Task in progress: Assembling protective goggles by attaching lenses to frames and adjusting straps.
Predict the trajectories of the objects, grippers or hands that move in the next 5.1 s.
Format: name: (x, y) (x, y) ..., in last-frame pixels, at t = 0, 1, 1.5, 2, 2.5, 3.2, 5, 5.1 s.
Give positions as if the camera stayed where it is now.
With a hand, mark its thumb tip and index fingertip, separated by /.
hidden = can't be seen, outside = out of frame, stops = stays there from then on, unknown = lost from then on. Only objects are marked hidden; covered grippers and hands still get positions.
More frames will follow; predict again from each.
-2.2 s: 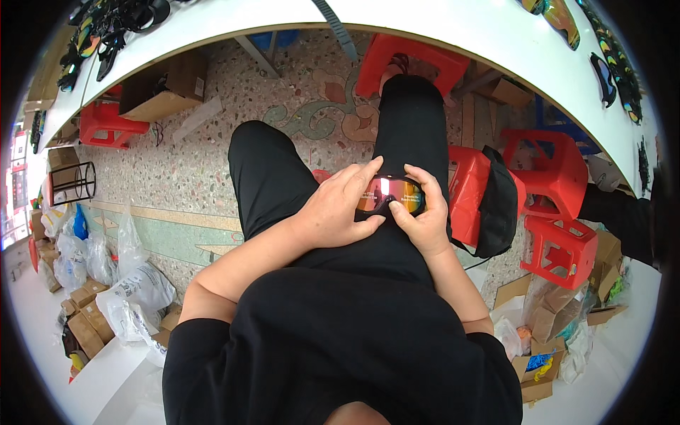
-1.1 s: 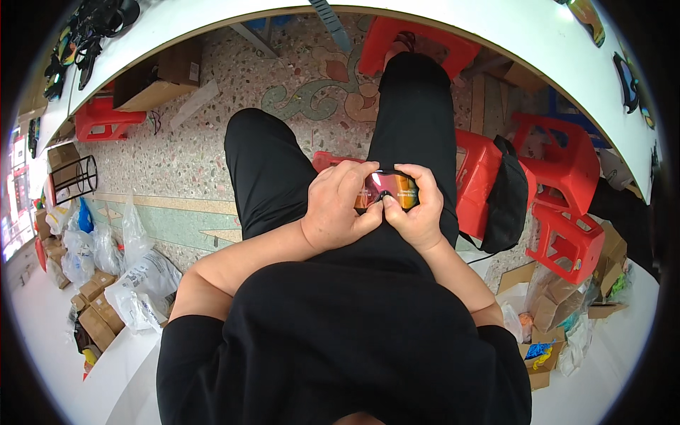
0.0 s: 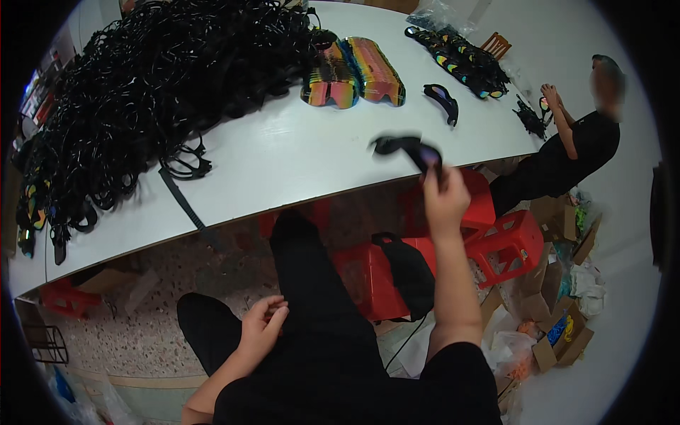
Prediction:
black goggles with mirrored lens: (409, 149) (440, 103) stops
rainbow mirrored lens: hidden hidden (335, 93) (340, 110) (333, 114) (207, 197) (187, 174) (180, 184)
black goggle frame with strap: hidden hidden hidden hidden (155, 130) (172, 153) (165, 202) (167, 196)
left hand: (284, 311)/(282, 299) (279, 307)/(276, 298) (170, 207)/(164, 202) (149, 147)/(150, 145) (152, 138)/(154, 132) (165, 155)/(164, 148) (162, 219)/(157, 219) (165, 215)/(160, 214)
right hand: (429, 171)/(435, 167) (339, 97)/(342, 78) (347, 97)/(345, 80) (350, 111)/(349, 94) (343, 118)/(346, 99) (211, 205)/(198, 198) (186, 163)/(176, 159) (181, 187)/(172, 181)

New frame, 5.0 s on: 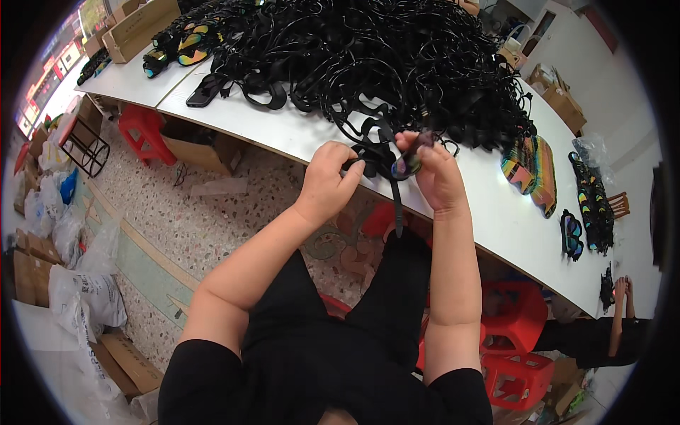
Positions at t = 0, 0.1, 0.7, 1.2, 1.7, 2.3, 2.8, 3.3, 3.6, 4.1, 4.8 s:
rainbow mirrored lens: (412, 155) (402, 158) (491, 166) (503, 195) (429, 284) (442, 285) (413, 291) (382, 285) (384, 283) (391, 283) (386, 289)
black goggle frame with strap: (372, 157) (378, 154) (473, 160) (493, 131) (388, 258) (395, 280) (395, 282) (378, 274) (379, 275) (384, 278) (381, 286)
left hand: (358, 166)/(351, 162) (363, 166)/(359, 161) (473, 136)/(472, 130) (480, 111)/(476, 115) (377, 221)/(383, 241) (373, 298)/(379, 289) (389, 279)/(386, 276) (374, 250)/(376, 255) (375, 250)/(378, 255) (378, 255)/(380, 261) (366, 285)/(378, 266)
right hand: (421, 148)/(408, 136) (404, 161)/(393, 148) (503, 165)/(490, 152) (515, 197)/(509, 184) (436, 290)/(411, 269) (448, 289)/(424, 270) (418, 294)/(403, 274) (383, 299)/(398, 281) (384, 298)/(397, 284) (390, 297)/(406, 284) (385, 302)/(401, 288)

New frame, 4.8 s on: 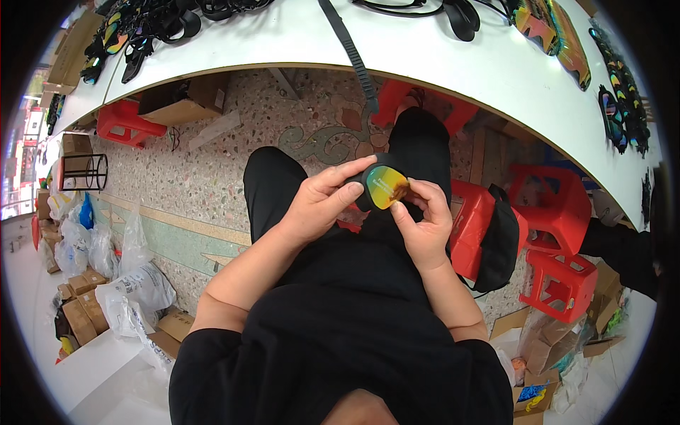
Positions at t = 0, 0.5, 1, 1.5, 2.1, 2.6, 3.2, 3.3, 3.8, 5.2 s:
rainbow mirrored lens: (389, 187) (378, 196) (371, 200) (365, 202) (370, 200) (367, 197) (369, 208) (370, 207) (370, 193) (369, 196)
black goggle frame with strap: (380, 184) (369, 193) stops
left hand: (358, 187)/(369, 159) (368, 228)/(381, 173) (360, 229)/(381, 176) (351, 233)/(369, 179) (354, 230)/(371, 175) (354, 227)/(371, 171) (349, 234)/(372, 183) (351, 235)/(375, 185) (363, 225)/(377, 170) (355, 216)/(366, 166)
right hand: (393, 204)/(410, 182) (383, 213)/(398, 191) (377, 215)/(392, 193) (383, 216)/(399, 186) (389, 216)/(396, 181) (373, 234)/(389, 192) (392, 217)/(390, 185) (393, 217)/(387, 186) (375, 236)/(395, 191) (379, 232)/(392, 191)

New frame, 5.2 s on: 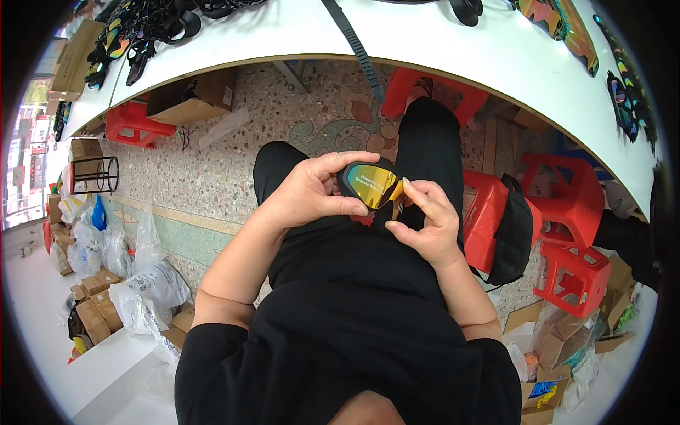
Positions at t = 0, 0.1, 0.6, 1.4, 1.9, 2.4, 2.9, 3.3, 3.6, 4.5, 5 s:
rainbow mirrored lens: (378, 187) (377, 188) (372, 193) (375, 194) (358, 184) (371, 199) (383, 200) (379, 199) (371, 190) (378, 173) (382, 165)
black goggle frame with strap: (375, 187) (372, 187) (369, 192) (371, 189) (357, 186) (370, 198) (381, 196) (377, 194) (371, 192) (380, 177) (383, 169)
left hand: (364, 208)/(374, 157) (362, 215)/(373, 161) (362, 226)/(375, 170) (357, 214)/(370, 166) (355, 210)/(362, 160) (369, 218)/(370, 177) (377, 217)/(373, 176) (368, 204)/(365, 171) (355, 192)/(351, 164) (367, 183)/(354, 154) (370, 177)/(352, 148)
right hand: (390, 223)/(402, 181) (389, 224)/(401, 181) (383, 233)/(397, 189) (397, 202)/(393, 181) (373, 232)/(387, 179) (377, 234)/(387, 189) (418, 193)/(388, 176) (414, 188)/(389, 173) (433, 200)/(401, 184) (436, 196)/(411, 163) (421, 201)/(413, 156)

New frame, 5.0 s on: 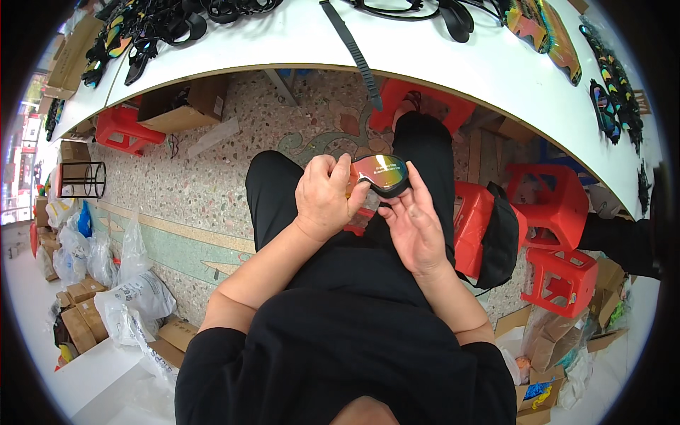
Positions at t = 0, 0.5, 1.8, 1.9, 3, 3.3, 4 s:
rainbow mirrored lens: (376, 172) (378, 164) (399, 185) (398, 185) (407, 208) (402, 205) (392, 197)
black goggle frame with strap: (377, 176) (379, 168) (401, 189) (400, 189) (407, 208) (403, 204) (389, 196)
left hand: (364, 184)/(347, 155) (376, 178)/(355, 152) (401, 213)/(373, 169) (400, 213)/(373, 169) (391, 215)/(383, 197) (395, 215)/(384, 194) (362, 164)/(371, 168)
right hand: (415, 204)/(405, 164) (405, 208)/(399, 171) (398, 199)/(399, 182) (398, 199)/(399, 182) (401, 226)/(404, 197) (398, 208)/(406, 193) (389, 214)/(405, 193)

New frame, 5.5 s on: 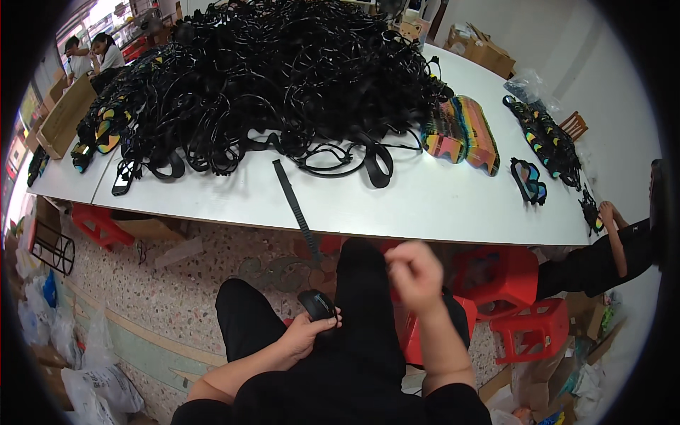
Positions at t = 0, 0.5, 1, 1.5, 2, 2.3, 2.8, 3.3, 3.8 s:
rainbow mirrored lens: (324, 308) (319, 308) (285, 297) (313, 302) (324, 297) (320, 291) (339, 294) (341, 304) (340, 301)
black goggle frame with strap: (317, 306) (313, 307) (281, 302) (307, 305) (316, 298) (313, 294) (331, 296) stops
thin black goggle rim: hidden (425, 133) (379, 282) (357, 307) (350, 301) (367, 288) (364, 304) (361, 312) (356, 318)
left hand: (334, 322)/(337, 312) (330, 319)/(332, 309) (286, 305)/(300, 293) (320, 317)/(332, 306) (333, 317)/(337, 301) (331, 309)/(335, 295) (345, 314)/(349, 305) (346, 318)/(350, 312) (348, 324)/(352, 310)
right hand: (393, 262)/(391, 253) (423, 139)/(424, 138) (394, 258)/(388, 253) (360, 308)/(350, 301) (355, 310)/(353, 303) (371, 291)/(368, 284) (372, 304)/(367, 291) (368, 308)/(365, 294) (364, 309)/(361, 295)

